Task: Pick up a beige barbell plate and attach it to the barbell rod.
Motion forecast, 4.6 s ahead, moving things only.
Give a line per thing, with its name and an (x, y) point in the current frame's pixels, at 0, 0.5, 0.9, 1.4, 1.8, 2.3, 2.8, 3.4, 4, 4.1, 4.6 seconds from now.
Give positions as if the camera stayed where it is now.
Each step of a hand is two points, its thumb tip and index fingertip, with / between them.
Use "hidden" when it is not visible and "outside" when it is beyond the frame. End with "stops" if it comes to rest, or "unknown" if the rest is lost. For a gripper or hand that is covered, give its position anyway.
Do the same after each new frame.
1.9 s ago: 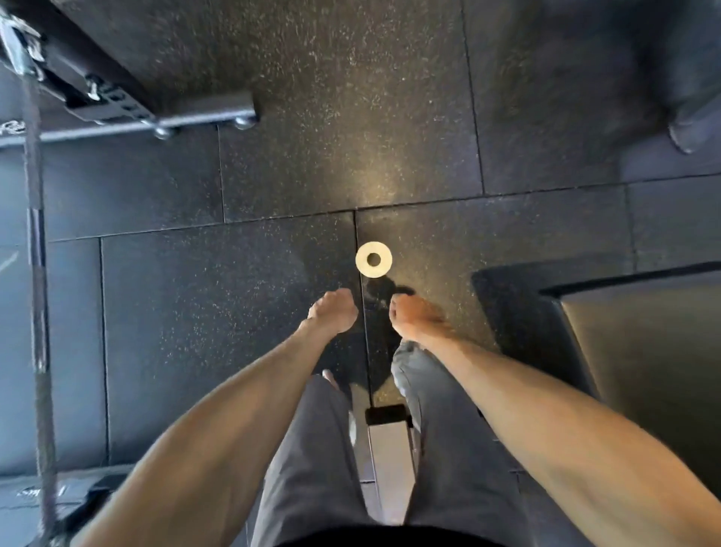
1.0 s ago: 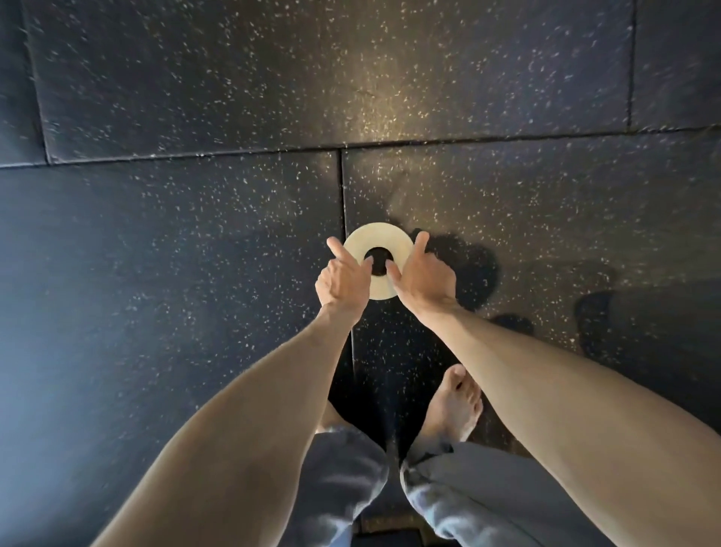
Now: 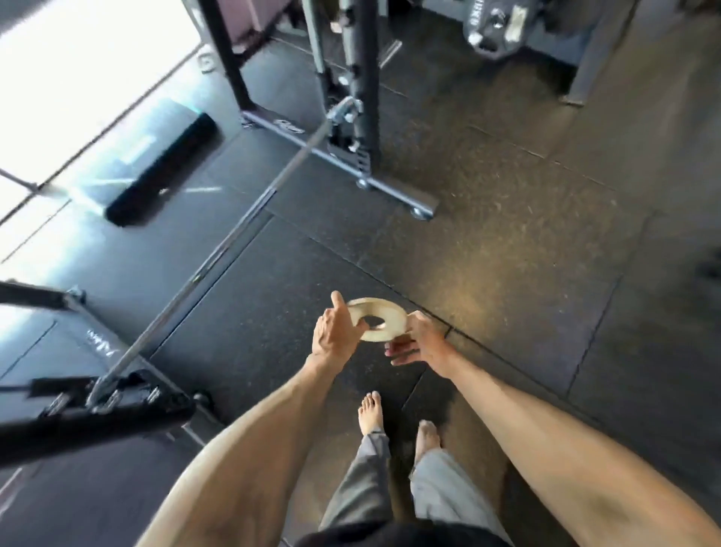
small beige barbell plate: (375, 319) (183, 421) outside outside outside outside outside outside outside outside outside
left hand: (364, 322)/(338, 307) (194, 463)/(158, 433) outside outside outside outside outside outside outside outside outside
right hand: (402, 320)/(390, 333) (213, 385)/(211, 379) outside outside outside outside outside outside outside outside outside

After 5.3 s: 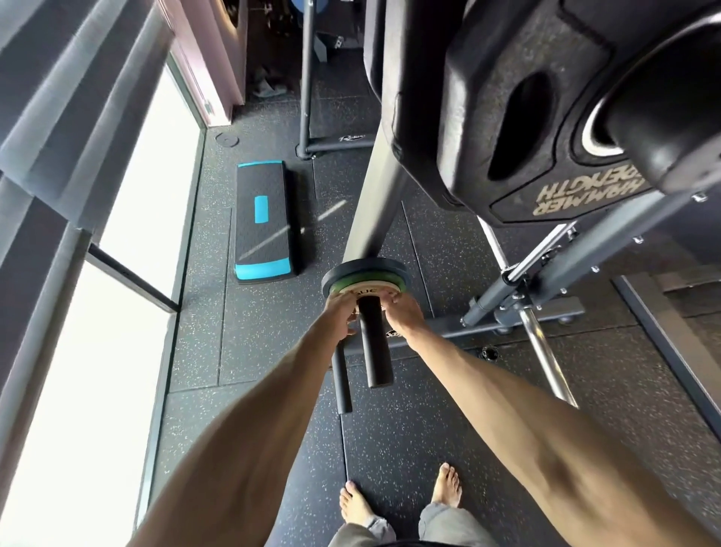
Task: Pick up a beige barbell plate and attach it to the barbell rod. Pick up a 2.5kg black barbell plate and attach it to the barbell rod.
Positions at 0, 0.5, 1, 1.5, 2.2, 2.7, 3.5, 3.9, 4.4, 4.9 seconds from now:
black 2.5kg barbell plate: (614, 107) (614, 107) (614, 107) (614, 107) (589, 82) (581, 82) (566, 62) (581, 60) (566, 72) (566, 72)
left hand: (355, 299)/(360, 299) (348, 300)/(351, 305) (313, 189)/(319, 190) unknown
right hand: (379, 291)/(377, 296) (385, 297)/(391, 312) (340, 264)/(355, 253) unknown

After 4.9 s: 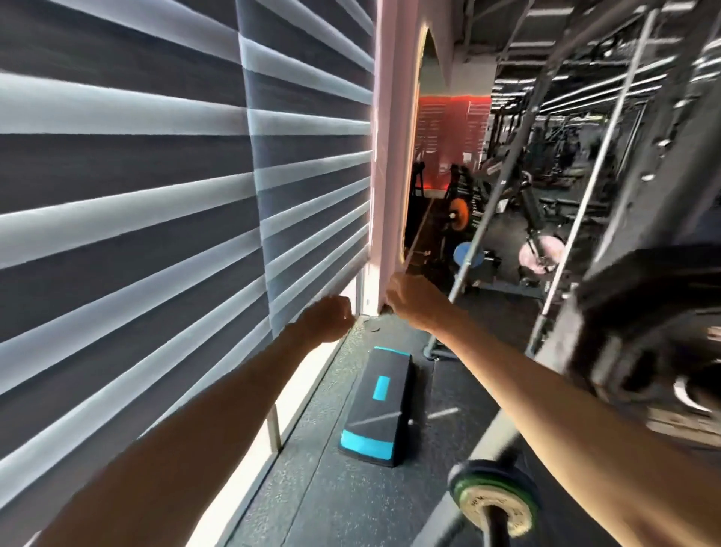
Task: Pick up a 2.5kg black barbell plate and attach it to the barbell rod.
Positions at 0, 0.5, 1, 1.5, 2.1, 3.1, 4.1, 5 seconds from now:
left hand: (349, 311)/(344, 315) (324, 346)/(320, 351) (342, 331)/(338, 335) (355, 299)/(355, 302) (382, 264)/(381, 267) (440, 241)/(440, 245) (491, 245)/(491, 248) (475, 248)/(476, 254)
right hand: (387, 292)/(391, 297) (356, 343)/(358, 348) (360, 340)/(363, 342) (370, 307)/(372, 310) (390, 271)/(392, 274) (444, 240)/(444, 243) (488, 238)/(488, 241) (467, 243)/(465, 247)

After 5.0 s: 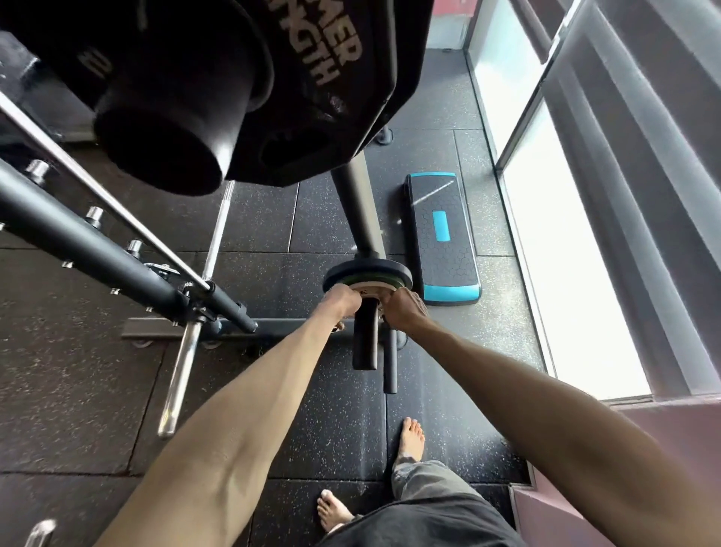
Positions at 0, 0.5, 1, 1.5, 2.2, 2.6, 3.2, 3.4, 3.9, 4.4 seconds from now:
black 2.5kg barbell plate: (220, 62) (220, 62) (220, 62) (220, 62) (220, 62) (220, 62) (155, 52) (187, 45) (202, 55) (181, 36)
left hand: (353, 297)/(347, 302) (352, 284)/(349, 291) (356, 279)/(349, 290) (352, 249)/(332, 267) (350, 276)/(349, 288) (220, 183)/(234, 203) outside outside outside outside
right hand: (384, 293)/(387, 309) (387, 285)/(388, 296) (392, 289)/(391, 294) (399, 252)/(398, 281) (401, 265)/(405, 284) (425, 180)/(421, 188) outside outside outside outside

